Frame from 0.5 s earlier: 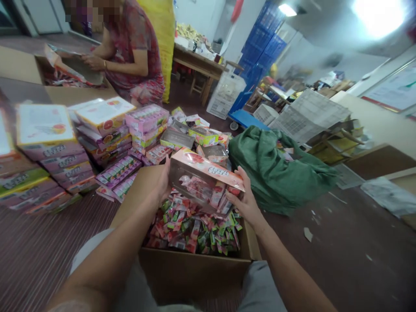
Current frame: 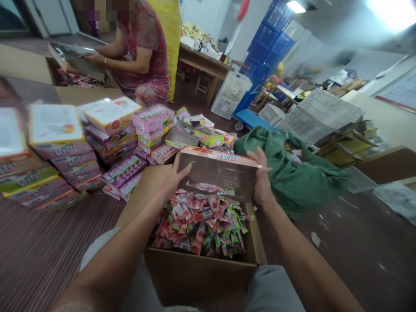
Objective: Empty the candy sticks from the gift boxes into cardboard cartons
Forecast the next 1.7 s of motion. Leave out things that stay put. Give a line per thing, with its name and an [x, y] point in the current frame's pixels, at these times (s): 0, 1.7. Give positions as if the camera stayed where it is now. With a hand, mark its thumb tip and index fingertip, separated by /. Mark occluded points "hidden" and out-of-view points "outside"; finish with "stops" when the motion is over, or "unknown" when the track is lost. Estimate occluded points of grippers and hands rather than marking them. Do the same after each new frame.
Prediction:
peach-pink candy gift box: [218, 174] [227, 129]
purple candy gift box: [124, 170] [130, 165]
left hand: [188, 164]/[185, 155] [125, 170]/[121, 167]
right hand: [270, 166]/[260, 147] [195, 159]/[201, 149]

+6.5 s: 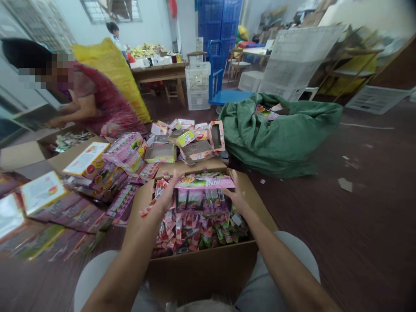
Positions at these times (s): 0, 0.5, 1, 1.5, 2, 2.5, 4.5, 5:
purple candy gift box: [204, 192] [203, 174] [167, 164] [153, 160] [168, 123] [168, 123] hidden hidden
cardboard carton of candy sticks: [203, 232] [203, 232] [203, 232] [203, 232] [203, 232] [203, 232] [215, 219] [311, 247]
right hand: [217, 187]/[223, 169] [227, 175]/[228, 159] [202, 160]/[199, 160] [204, 198]/[206, 190] [206, 191]/[207, 186] [206, 211]/[208, 202] [286, 241]/[291, 258] outside

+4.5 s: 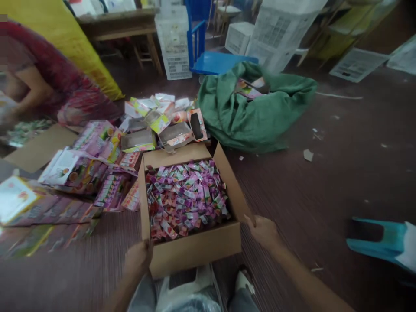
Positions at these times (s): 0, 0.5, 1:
cardboard carton of candy sticks: [188, 211] [244, 216] [267, 230]
right hand: [247, 215]/[250, 225] [322, 276]/[317, 281] [312, 262]/[304, 252]

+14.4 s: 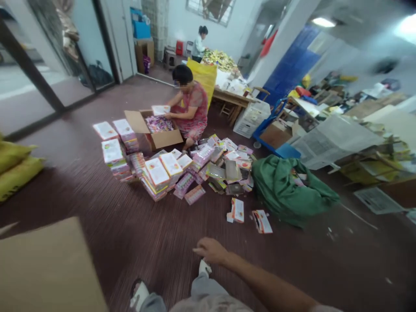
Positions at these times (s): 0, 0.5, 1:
empty cardboard carton: hidden [153, 190] [228, 226]
right hand: [194, 251]/[196, 252] [213, 238]/[211, 237] [260, 264]/[257, 262]

